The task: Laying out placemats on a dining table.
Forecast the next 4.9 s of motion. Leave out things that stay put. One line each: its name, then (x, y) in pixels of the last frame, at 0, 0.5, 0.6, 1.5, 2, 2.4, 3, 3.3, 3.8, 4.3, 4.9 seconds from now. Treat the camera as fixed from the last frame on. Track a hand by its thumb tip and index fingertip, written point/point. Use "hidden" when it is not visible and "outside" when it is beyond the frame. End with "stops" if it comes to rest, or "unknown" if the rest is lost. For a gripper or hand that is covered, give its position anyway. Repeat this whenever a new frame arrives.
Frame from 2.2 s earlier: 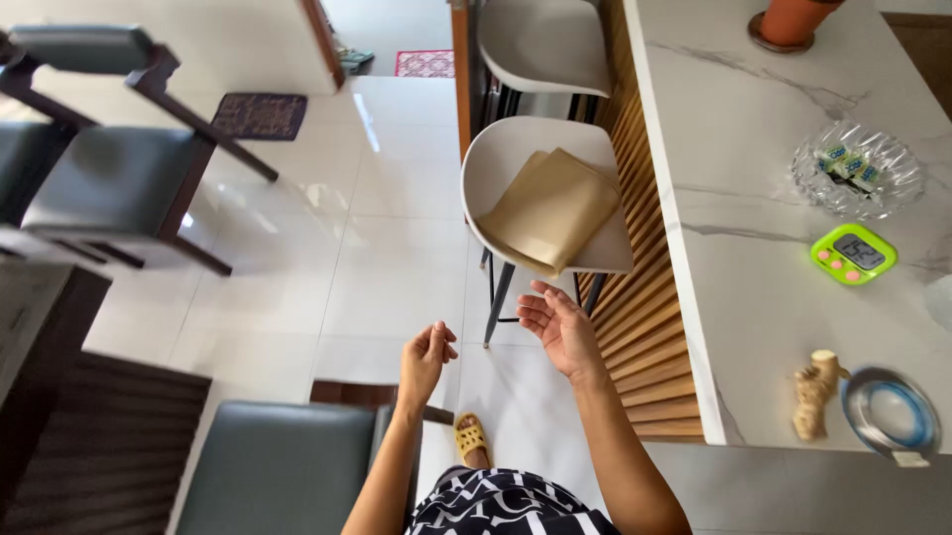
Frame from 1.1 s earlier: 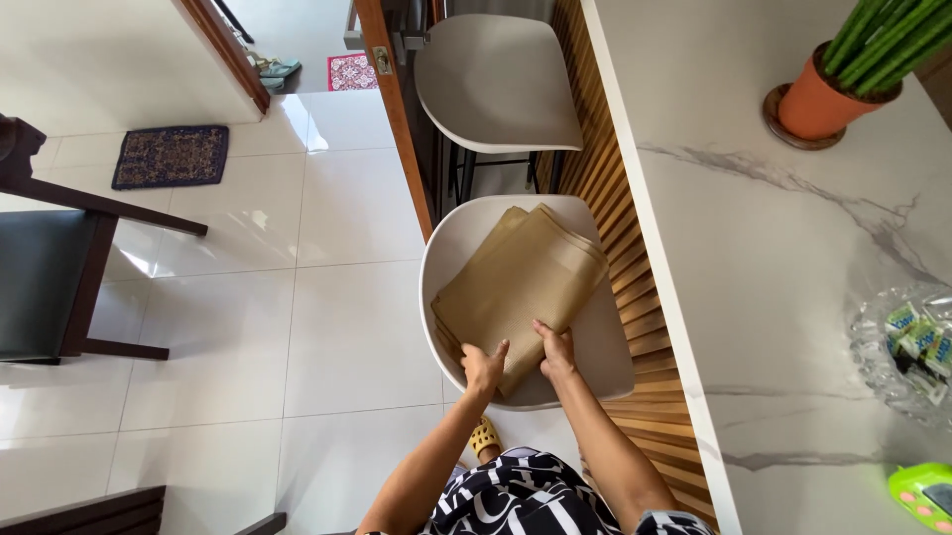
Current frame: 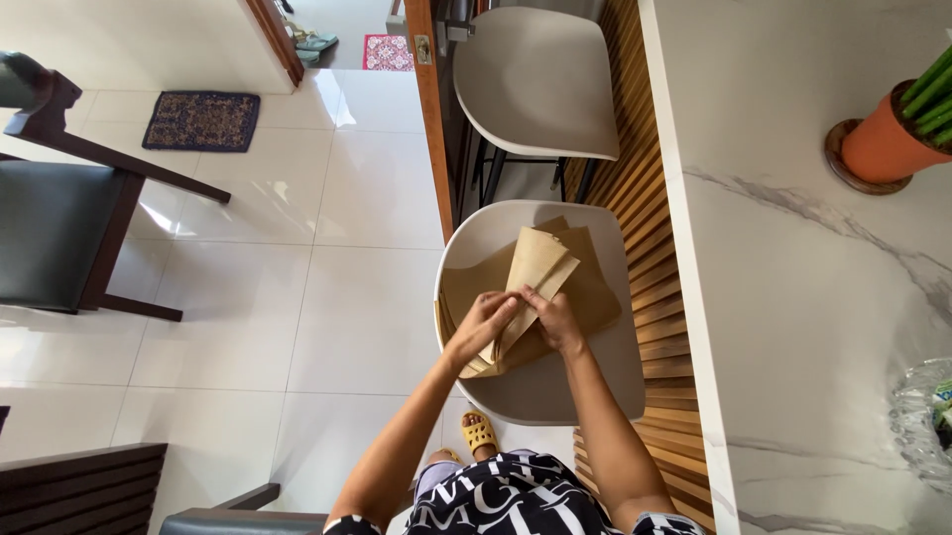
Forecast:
tan woven placemat: (530, 290) (513, 300) (513, 299) (544, 289) (393, 235) (374, 296) (257, 300) (187, 219) (127, 195) (17, 268) outside
pile of tan placemats: (550, 297) (553, 304) (553, 303) (562, 322) (548, 344) (564, 326) (564, 326) (564, 326) hidden hidden hidden
left hand: (510, 305)/(514, 292) (502, 295)/(511, 298) (504, 301)/(511, 299) (516, 298)/(516, 297) (333, 276)/(338, 261) (279, 317)/(284, 295) (140, 316)/(142, 302) (86, 273)/(73, 263) (50, 267)/(79, 258) (4, 343)/(15, 341) outside
right hand: (524, 287)/(517, 290) (508, 293)/(508, 295) (515, 297)/(515, 302) (522, 310)/(536, 299) (515, 300)/(546, 276) (471, 250)/(459, 245) (357, 263)/(342, 250) (288, 196)/(281, 192) (207, 152)/(201, 151) (84, 210)/(78, 211) outside

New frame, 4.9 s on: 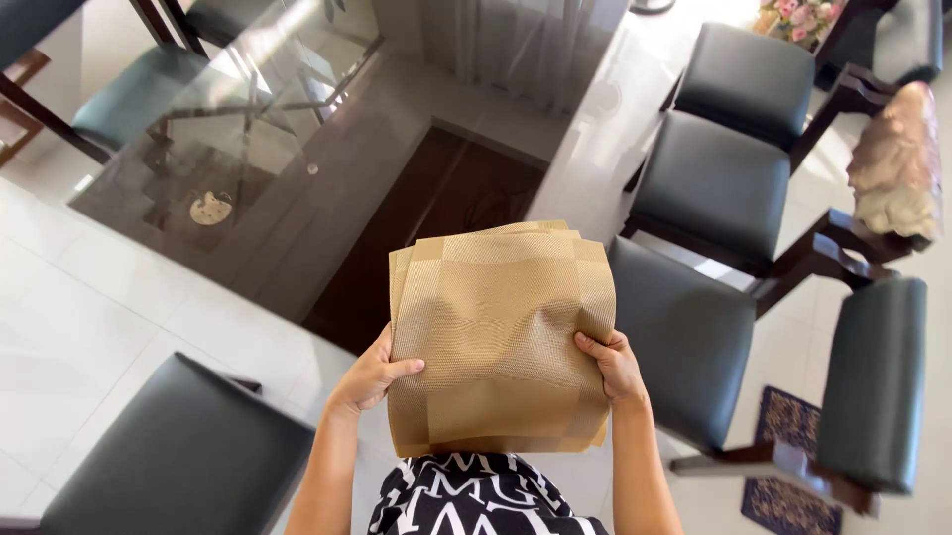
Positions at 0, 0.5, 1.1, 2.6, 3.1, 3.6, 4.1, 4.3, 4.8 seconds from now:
tan woven placemat: (503, 342) (469, 197) (382, 241) (342, 205) (359, 278) (404, 395) (399, 411) (400, 415) (393, 418)
left hand: (421, 365)/(417, 316) (423, 240)/(408, 226) (347, 285)/(342, 301) (339, 270)/(331, 282) (424, 319)/(430, 321) (486, 472)/(483, 500) (504, 423)/(489, 483) (502, 434)/(487, 494) (500, 439)/(490, 497)
right hand: (579, 335)/(575, 329) (508, 154)/(502, 160) (376, 184)/(377, 189) (326, 136)/(324, 135) (336, 210)/(334, 217) (380, 331)/(354, 304) (427, 408)/(385, 403) stops

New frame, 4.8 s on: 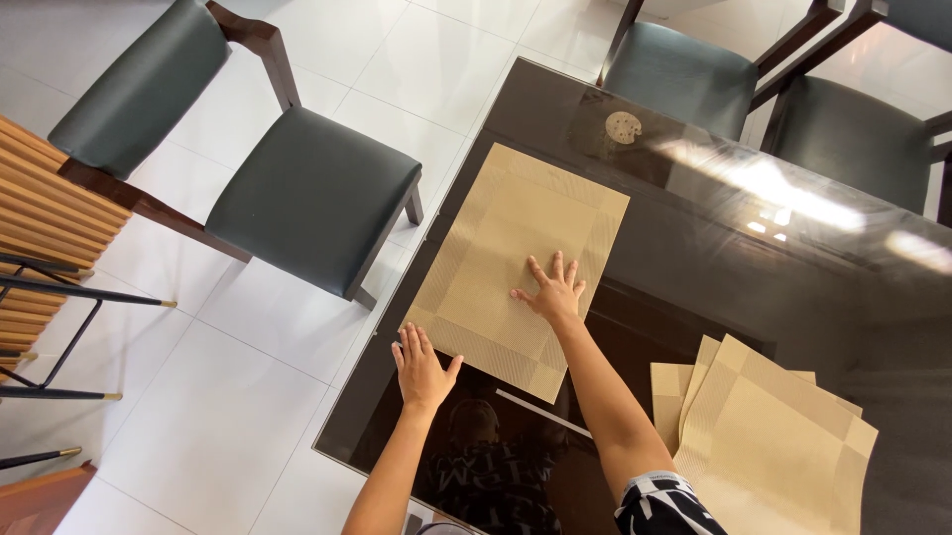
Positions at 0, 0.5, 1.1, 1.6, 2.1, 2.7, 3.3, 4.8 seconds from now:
tan woven placemat: (516, 267) (529, 261) outside stops
tan woven placemat: (771, 453) (771, 453) (771, 453) (869, 325) (913, 312) outside outside (946, 166)
tan woven placemat: hidden hidden hidden hidden hidden (775, 243) (824, 373) outside
tan woven placemat: hidden hidden (773, 247) (773, 247) (773, 247) (748, 190) (794, 238) (884, 214)
left hand: (459, 357)/(416, 327) (464, 348)/(420, 320) (685, 318)/(673, 304) (741, 296)/(713, 309) (760, 288)/(751, 285) (776, 240)/(766, 253) (832, 300)/(814, 312) (619, 233)/(610, 226)
right hand: (509, 297)/(529, 259) (522, 287)/(538, 250) (795, 329)/(819, 313) (875, 349)/(948, 367) (914, 332)/(906, 344) outside outside (852, 295)/(862, 296)

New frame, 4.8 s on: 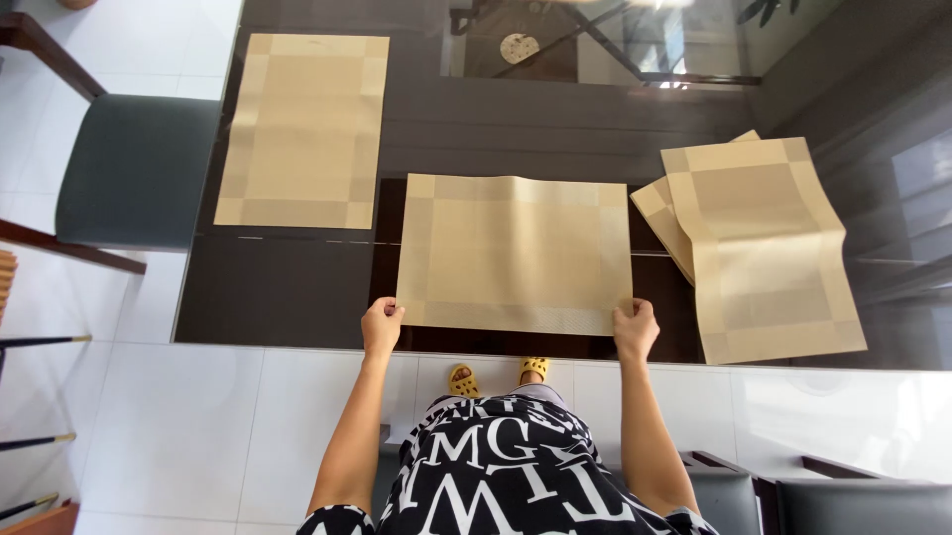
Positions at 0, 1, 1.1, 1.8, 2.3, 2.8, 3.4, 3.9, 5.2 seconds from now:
tan woven placemat: (515, 253) (552, 208) (449, 200) stops
tan woven placemat: (759, 242) (759, 242) (759, 242) (639, 231) (628, 231) (671, 219) (718, 192) (730, 190) (574, 127)
tan woven placemat: (659, 215) (659, 215) (659, 215) (659, 215) (535, 202) (561, 170) (571, 81) (532, 109) (617, 194)
left hand: (401, 306)/(395, 300) (542, 275)/(539, 252) (552, 280)/(549, 253) (552, 232)/(554, 246) (568, 207)/(570, 232) (558, 178)/(567, 185) (562, 92)/(571, 97) (535, 93)/(549, 95) (619, 165)/(625, 170)
right hand: (616, 308)/(629, 303) (628, 253)/(639, 243) (637, 250)/(648, 239) (681, 217)/(730, 207) (687, 229)/(705, 244) (720, 255)/(716, 252) (656, 270)/(696, 253) (621, 269)/(662, 255) (726, 271)/(705, 268)

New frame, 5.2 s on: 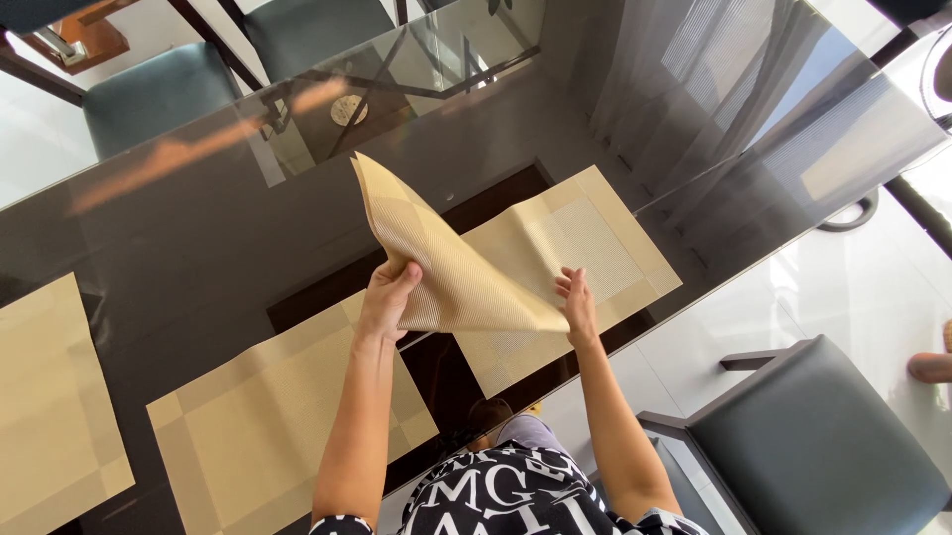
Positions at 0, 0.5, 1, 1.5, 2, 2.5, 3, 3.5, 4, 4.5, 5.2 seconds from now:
tan woven placemat: (558, 267) (558, 267) (558, 267) (558, 267) (558, 267) (558, 267) (558, 267) (558, 267) (558, 267) (223, 399) (228, 404)
tan woven placemat: (443, 267) (409, 311) (349, 299) (349, 292) (388, 242) (471, 163) (462, 227) (475, 229) (466, 254) (457, 262) (459, 266)
left hand: (412, 266)/(424, 263) (362, 305)/(376, 296) (290, 311)/(315, 286) (349, 301)/(353, 278) (273, 290)/(282, 277) (380, 244)/(384, 237) (411, 311)/(391, 291) (443, 328)/(433, 295) (337, 351)/(291, 344) (309, 373)/(259, 378) (418, 348)/(384, 322)
right hand: (579, 268)/(567, 266) (476, 317)/(469, 313) (445, 308)/(423, 305) (417, 285)/(395, 285) (487, 212)/(474, 209) (572, 194)/(564, 187) (554, 229)/(578, 203) (516, 245)/(534, 216) (485, 259)/(501, 227) (433, 289)/(443, 249) (438, 295)/(451, 252)

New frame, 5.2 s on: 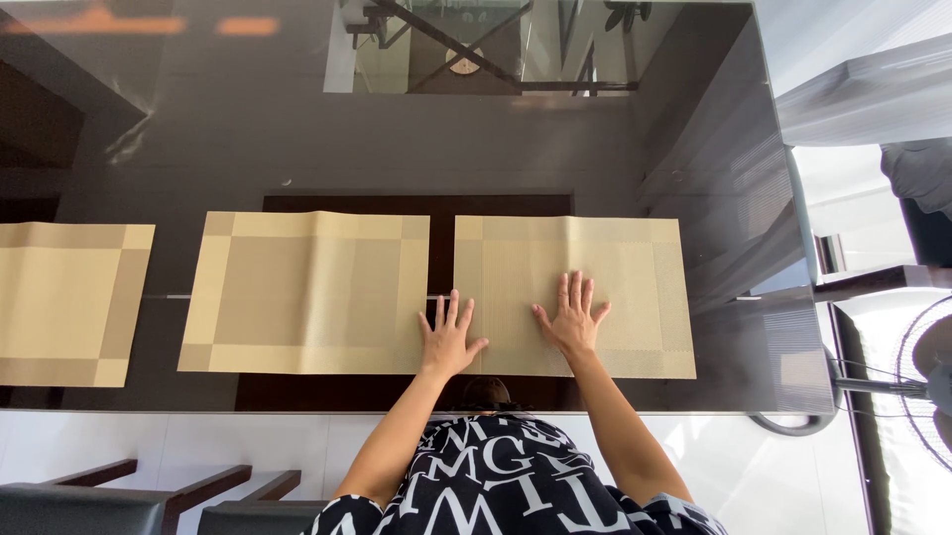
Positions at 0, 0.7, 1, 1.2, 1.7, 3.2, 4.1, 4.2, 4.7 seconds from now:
tan woven placemat: (309, 293) (311, 287) (311, 288) (311, 292) (314, 332) (314, 332) hidden hidden hidden
tan woven placemat: (573, 296) (573, 296) (572, 303) (571, 313) (573, 364) hidden hidden hidden hidden
left hand: (487, 341)/(470, 299) (418, 323)/(385, 300) (419, 325)/(386, 301) (418, 329)/(385, 306) (377, 377)/(351, 372) outside outside outside outside
right hand: (532, 305)/(565, 273) (533, 305)/(567, 274) (533, 309)/(569, 278) (530, 316)/(566, 286) (436, 353)/(441, 320) outside outside outside outside

